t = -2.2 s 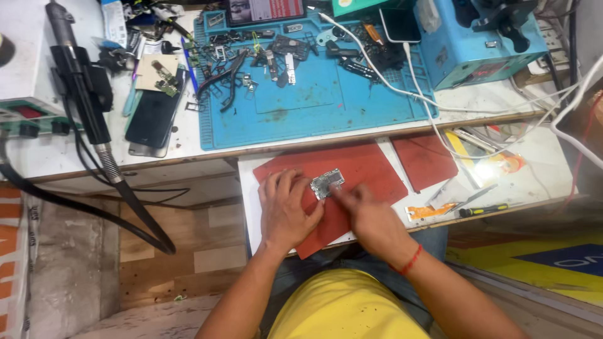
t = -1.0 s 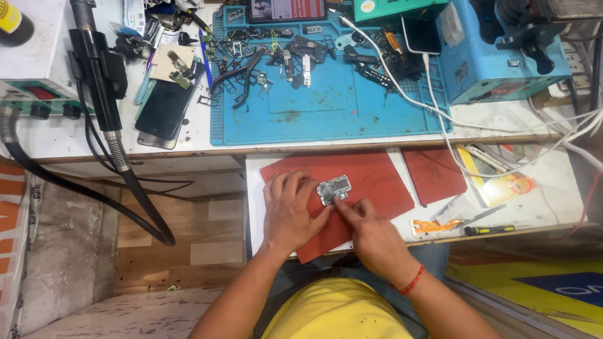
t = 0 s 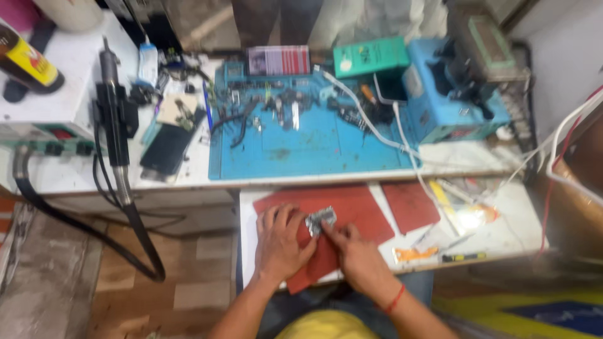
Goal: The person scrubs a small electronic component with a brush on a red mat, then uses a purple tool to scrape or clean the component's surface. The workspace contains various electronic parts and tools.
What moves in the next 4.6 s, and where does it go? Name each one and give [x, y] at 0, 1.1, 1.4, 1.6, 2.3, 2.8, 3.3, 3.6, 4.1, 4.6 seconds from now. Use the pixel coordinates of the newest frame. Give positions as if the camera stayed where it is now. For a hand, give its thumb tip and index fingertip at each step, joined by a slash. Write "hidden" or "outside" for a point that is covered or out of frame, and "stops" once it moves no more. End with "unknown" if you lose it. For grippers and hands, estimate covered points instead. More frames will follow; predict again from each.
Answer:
small cleaning brush: [322, 223] [319, 241] [325, 241] [322, 237] [329, 219] [327, 231] [329, 224] [321, 231] [320, 233] [329, 218]

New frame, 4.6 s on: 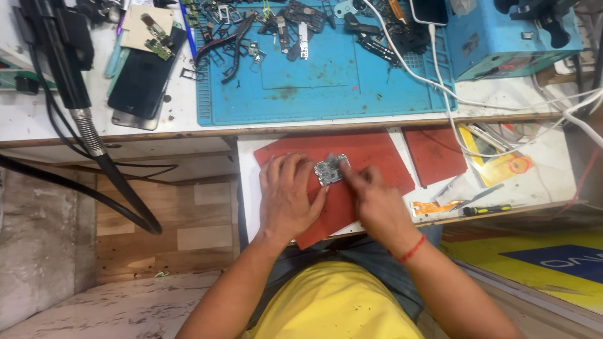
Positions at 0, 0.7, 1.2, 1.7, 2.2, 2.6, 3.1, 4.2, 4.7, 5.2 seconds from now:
small cleaning brush: [339, 163] [339, 158] [343, 159] [324, 163] [348, 155] [334, 181] [328, 186] [346, 162] [341, 162] [341, 167]
left hand: [325, 189]/[312, 162] [326, 194]/[307, 170] [325, 192]/[309, 167] [324, 189]/[310, 161] [326, 191]/[312, 169] [324, 190]/[313, 167] [324, 191]/[311, 163] [327, 193]/[309, 172] stops
right hand: [362, 195]/[343, 164] [361, 191]/[345, 160] [366, 193]/[349, 164] [354, 199]/[333, 167] [370, 192]/[353, 162] [362, 205]/[341, 180] [357, 208]/[330, 180] [363, 196]/[352, 168] [364, 196]/[347, 169] [363, 203]/[346, 175]

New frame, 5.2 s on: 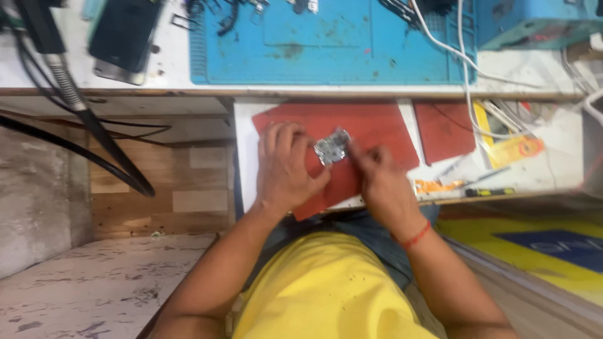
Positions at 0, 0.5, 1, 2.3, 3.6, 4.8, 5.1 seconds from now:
small cleaning brush: [347, 140] [342, 146] [343, 153] [333, 156] [348, 146] [333, 154] [347, 142]
right hand: [366, 180]/[351, 150] [366, 180]/[348, 149] [369, 181]/[349, 150] [362, 184]/[337, 152] [363, 171]/[349, 137] [359, 181]/[336, 151] [366, 173]/[352, 143]

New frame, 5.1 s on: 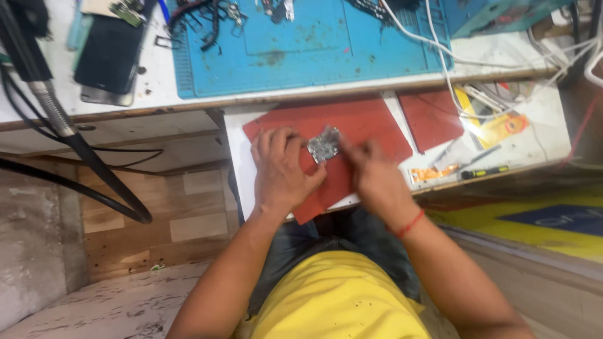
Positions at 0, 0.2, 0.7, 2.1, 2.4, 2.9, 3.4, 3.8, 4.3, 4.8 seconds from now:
small cleaning brush: [336, 139] [327, 153] [326, 148] [324, 149] [329, 146] [331, 136] [339, 127] [335, 146] [325, 154] [322, 149]
left hand: [322, 167]/[304, 146] [321, 166]/[304, 144] [322, 161]/[306, 139] [322, 160]/[304, 132] [323, 165]/[299, 138] [319, 166]/[298, 138] [320, 162]/[305, 137] [319, 163]/[304, 138] [319, 161]/[305, 137] [316, 164]/[304, 142]
right hand: [358, 167]/[341, 140] [353, 175]/[330, 147] [355, 174]/[331, 144] [352, 172]/[327, 145] [352, 169]/[331, 145] [356, 166]/[337, 140] [364, 161]/[345, 132] [360, 168]/[337, 139] [354, 178]/[329, 148] [348, 175]/[327, 144]

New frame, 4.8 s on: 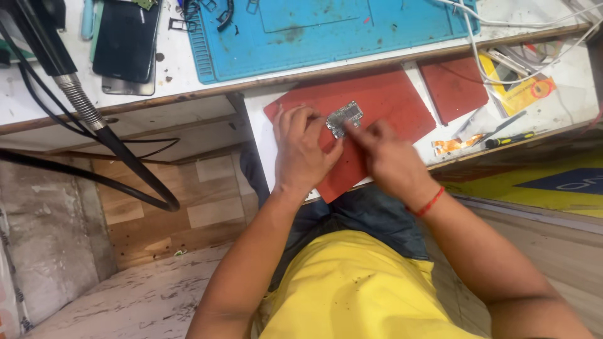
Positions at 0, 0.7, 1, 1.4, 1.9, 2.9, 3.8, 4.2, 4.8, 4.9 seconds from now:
small cleaning brush: [344, 125] [342, 126] [348, 100] [346, 130] [344, 126] [344, 130] [352, 124] [351, 101] [346, 127] [355, 111]
left hand: [339, 141]/[325, 119] [338, 135]/[324, 111] [339, 137]/[324, 110] [340, 137]/[325, 103] [338, 138]/[324, 109] [341, 138]/[319, 112] stops
right hand: [372, 150]/[349, 120] [375, 143]/[348, 122] [379, 135]/[351, 109] [380, 153]/[351, 124] [380, 149]/[350, 124] [375, 150]/[347, 121] [382, 144]/[354, 117] [379, 132]/[360, 104] [375, 149]/[348, 124] [380, 139]/[359, 113]

